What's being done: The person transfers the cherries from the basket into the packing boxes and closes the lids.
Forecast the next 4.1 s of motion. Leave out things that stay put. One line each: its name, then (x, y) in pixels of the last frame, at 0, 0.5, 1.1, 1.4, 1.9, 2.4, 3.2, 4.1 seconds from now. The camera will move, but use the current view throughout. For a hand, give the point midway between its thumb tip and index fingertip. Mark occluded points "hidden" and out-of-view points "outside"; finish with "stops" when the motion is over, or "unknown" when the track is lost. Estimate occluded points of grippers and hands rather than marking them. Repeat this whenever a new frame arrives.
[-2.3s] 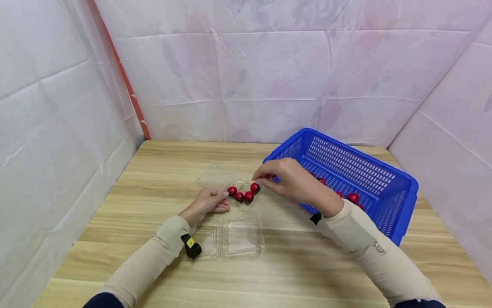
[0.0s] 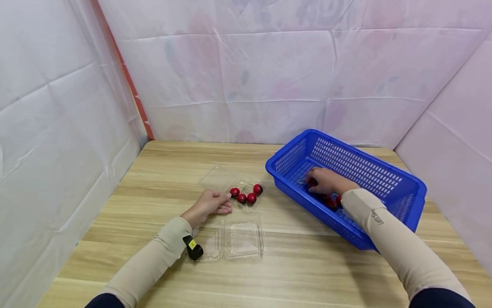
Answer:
pair of red cherries: (311, 183) (310, 182) (308, 183) (307, 183) (309, 182) (312, 180) (304, 175) (303, 170)
right hand: (317, 188) (316, 186) (314, 190) (314, 188) (312, 185) (315, 177) (317, 167) (315, 163)

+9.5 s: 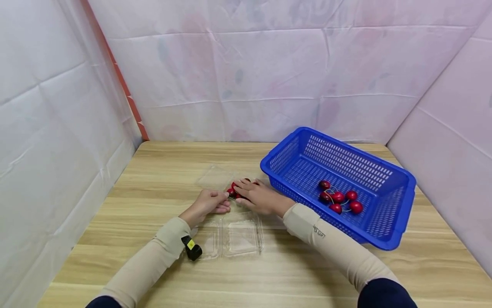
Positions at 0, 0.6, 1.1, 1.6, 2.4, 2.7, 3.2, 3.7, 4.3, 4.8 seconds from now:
clear plastic clamshell box: (228, 186) (228, 186) (228, 186) (230, 185) (229, 185) (232, 183) (240, 186) (240, 189) stops
left hand: (236, 200) (231, 198) (204, 178) (202, 182) (200, 179) (212, 168) (238, 185) (238, 198) stops
right hand: (242, 196) (248, 189) (268, 199) (267, 205) (266, 207) (265, 206) (263, 204) (266, 199) (265, 192) (264, 187)

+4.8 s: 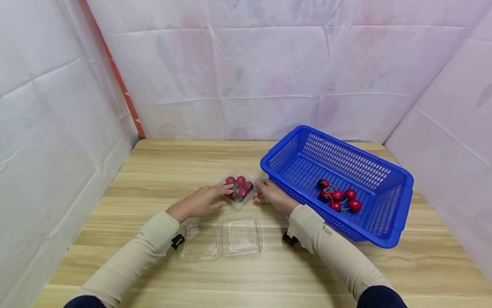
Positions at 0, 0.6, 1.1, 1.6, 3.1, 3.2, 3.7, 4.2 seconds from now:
clear plastic clamshell box: (221, 238) (221, 238) (221, 238) (221, 238) (221, 238) (221, 238) (226, 234) (225, 220)
right hand: (264, 186) (264, 186) (259, 202) (256, 203) (266, 213) (266, 217) (270, 226) (272, 222)

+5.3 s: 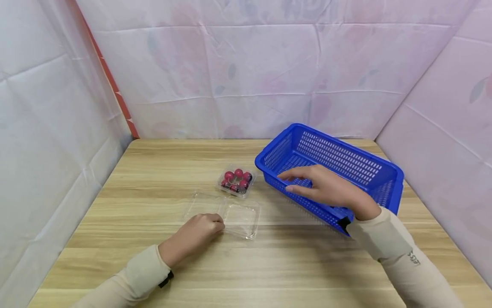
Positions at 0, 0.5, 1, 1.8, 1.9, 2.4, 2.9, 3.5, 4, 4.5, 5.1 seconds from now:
pair of red cherries: (318, 187) (318, 187) (317, 185) (314, 180) (314, 178) (316, 167) (313, 178) (295, 182) (295, 182) (298, 183) (302, 187)
left hand: (229, 235) (228, 234) (229, 234) (224, 230) (220, 232) (217, 236) (232, 243) (240, 238) (242, 234) stops
right hand: (292, 186) (317, 168) (324, 179) (324, 177) (325, 174) (325, 163) (320, 174) (317, 180) (303, 183) (308, 187) (312, 192)

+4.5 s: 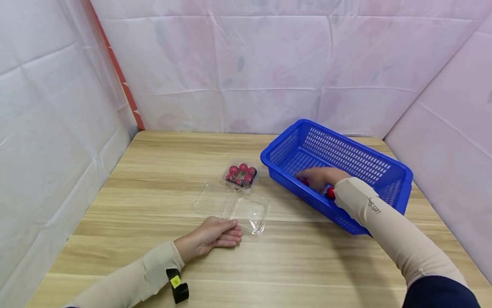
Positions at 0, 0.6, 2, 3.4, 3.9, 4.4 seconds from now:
pair of red cherries: (303, 181) (307, 184) (301, 169) (247, 218) (244, 218) (242, 217)
right hand: (313, 185) (317, 190) (304, 169) (247, 214) (248, 212) (247, 210)

